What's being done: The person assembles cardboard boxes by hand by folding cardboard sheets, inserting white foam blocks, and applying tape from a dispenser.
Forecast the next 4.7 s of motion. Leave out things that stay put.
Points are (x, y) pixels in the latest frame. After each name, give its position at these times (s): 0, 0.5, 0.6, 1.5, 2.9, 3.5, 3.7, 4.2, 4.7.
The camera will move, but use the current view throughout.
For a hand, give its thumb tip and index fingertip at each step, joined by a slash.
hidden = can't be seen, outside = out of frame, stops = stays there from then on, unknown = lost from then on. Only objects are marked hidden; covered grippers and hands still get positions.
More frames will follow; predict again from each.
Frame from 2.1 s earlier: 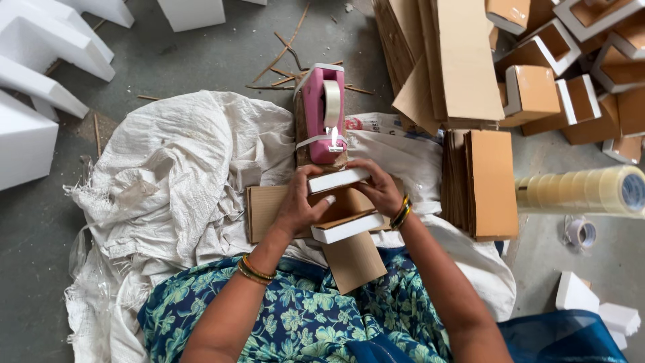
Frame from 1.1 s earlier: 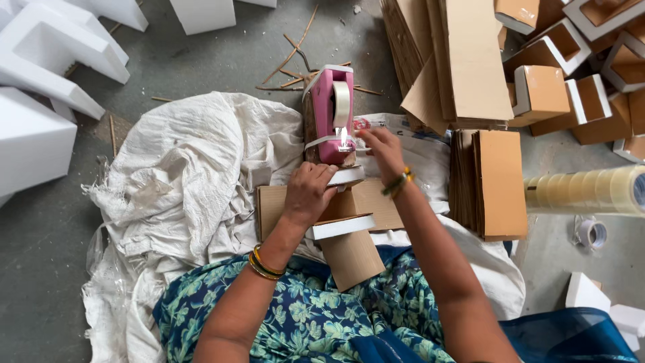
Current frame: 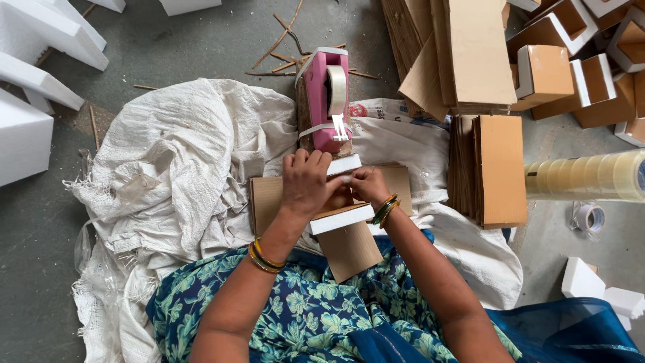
left hand: (345, 184)/(325, 168) (339, 186)/(331, 168) (338, 192)/(337, 171) (341, 192)/(333, 175) (325, 192)/(324, 168) (320, 191)/(319, 168) (322, 184)/(317, 161) (339, 122)/(329, 131) (332, 200)/(309, 166)
right hand: (346, 177)/(349, 183) (342, 184)/(343, 166) (346, 191)/(345, 173) (342, 170)/(341, 173) (356, 186)/(354, 175) (360, 198)/(372, 155) (352, 184)/(344, 160) (349, 189)/(348, 170) (350, 187)/(347, 167)

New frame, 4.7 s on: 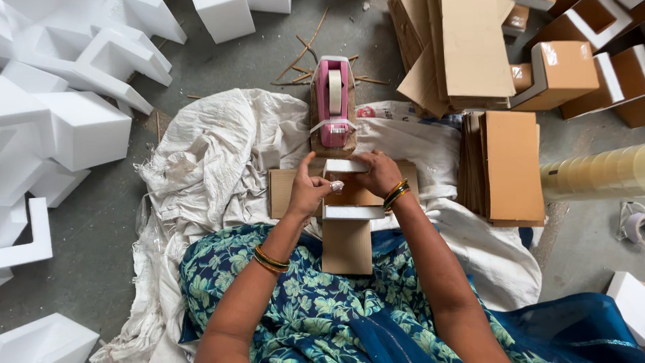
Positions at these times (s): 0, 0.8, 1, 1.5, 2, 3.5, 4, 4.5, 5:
U-shaped white foam block with cardboard cover: (349, 195) (349, 195) (352, 193) (350, 197) (349, 194) (360, 185) (360, 178) (368, 193) (362, 192)
left hand: (337, 187)/(318, 158) (331, 142)/(332, 148) (336, 140)/(335, 144) (339, 166)/(334, 158) (343, 179)/(344, 159) (302, 158)/(291, 120) (343, 166)/(337, 145) (346, 181)/(343, 146) (343, 175)/(341, 160)
right hand: (355, 176)/(351, 157) (360, 179)/(352, 160) (358, 177)/(353, 159) (362, 181)/(351, 162) (364, 179)/(352, 160) (398, 174)/(393, 146) (380, 174)/(390, 137) (379, 170)/(380, 151) (373, 180)/(376, 153)

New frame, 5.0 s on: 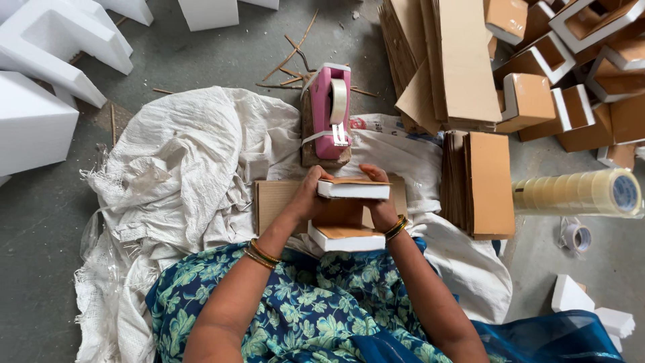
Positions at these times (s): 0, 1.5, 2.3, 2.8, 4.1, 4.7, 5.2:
U-shaped white foam block with cardboard cover: (349, 214) (331, 207) (335, 211) (336, 215) (345, 213) stops
left hand: (329, 194)/(329, 180) (335, 192)/(338, 173) (347, 197)/(335, 178) (342, 196)/(337, 178) (331, 200)/(332, 179) (325, 197)/(331, 174) (326, 201)/(331, 177)
right hand: (360, 202)/(365, 175) (367, 188)/(367, 190) (375, 171)/(365, 173) (345, 170)/(343, 173) (359, 200)/(355, 185) (347, 130)/(345, 132) (342, 203)/(345, 209)

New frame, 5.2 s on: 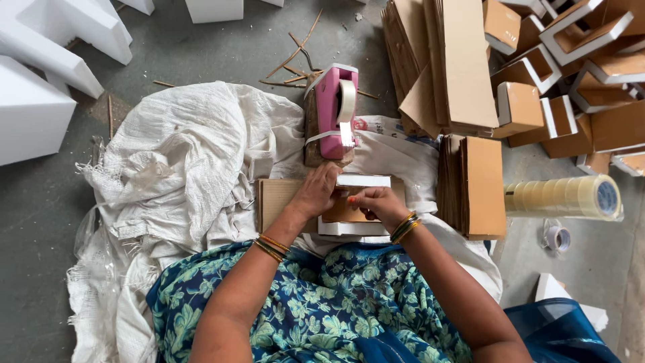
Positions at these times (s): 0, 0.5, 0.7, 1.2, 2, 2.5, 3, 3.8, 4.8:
U-shaped white foam block with cardboard cover: (351, 207) (353, 204) (355, 206) (358, 209) (357, 210) (360, 217) (360, 214) (368, 210) (380, 222)
left hand: (332, 195)/(339, 172) (345, 188)/(341, 168) (343, 190)/(343, 168) (339, 192)/(345, 172) (349, 196)/(352, 171) (350, 203)/(353, 183) (345, 211)/(344, 162) (353, 190)/(356, 169) (358, 195)/(365, 172)
right hand: (351, 199)/(353, 204) (348, 197)/(348, 204) (349, 207)/(344, 203) (356, 152)/(354, 156) (345, 170)/(342, 173) (367, 179)/(362, 176) (385, 216)/(379, 171) (376, 193)/(378, 174) (395, 192)/(389, 176)

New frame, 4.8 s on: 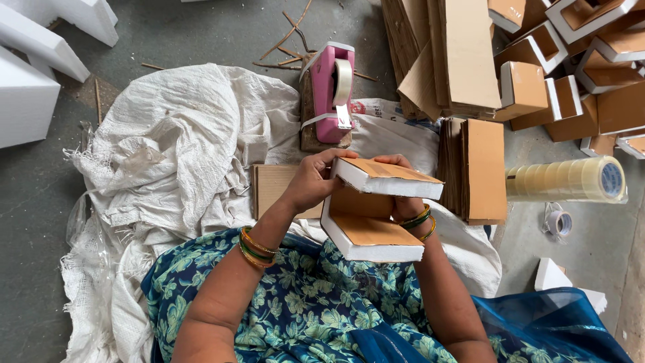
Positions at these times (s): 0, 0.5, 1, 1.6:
U-shaped white foam block with cardboard cover: (373, 209) (372, 205) (356, 205) (351, 195)
left hand: (350, 182)/(356, 158) (349, 181)/(356, 160) (350, 187)/(353, 168) (340, 192)/(339, 136)
right hand: (387, 178)/(381, 162) (393, 186)/(377, 161) (366, 176)/(360, 160) (364, 181)/(356, 153)

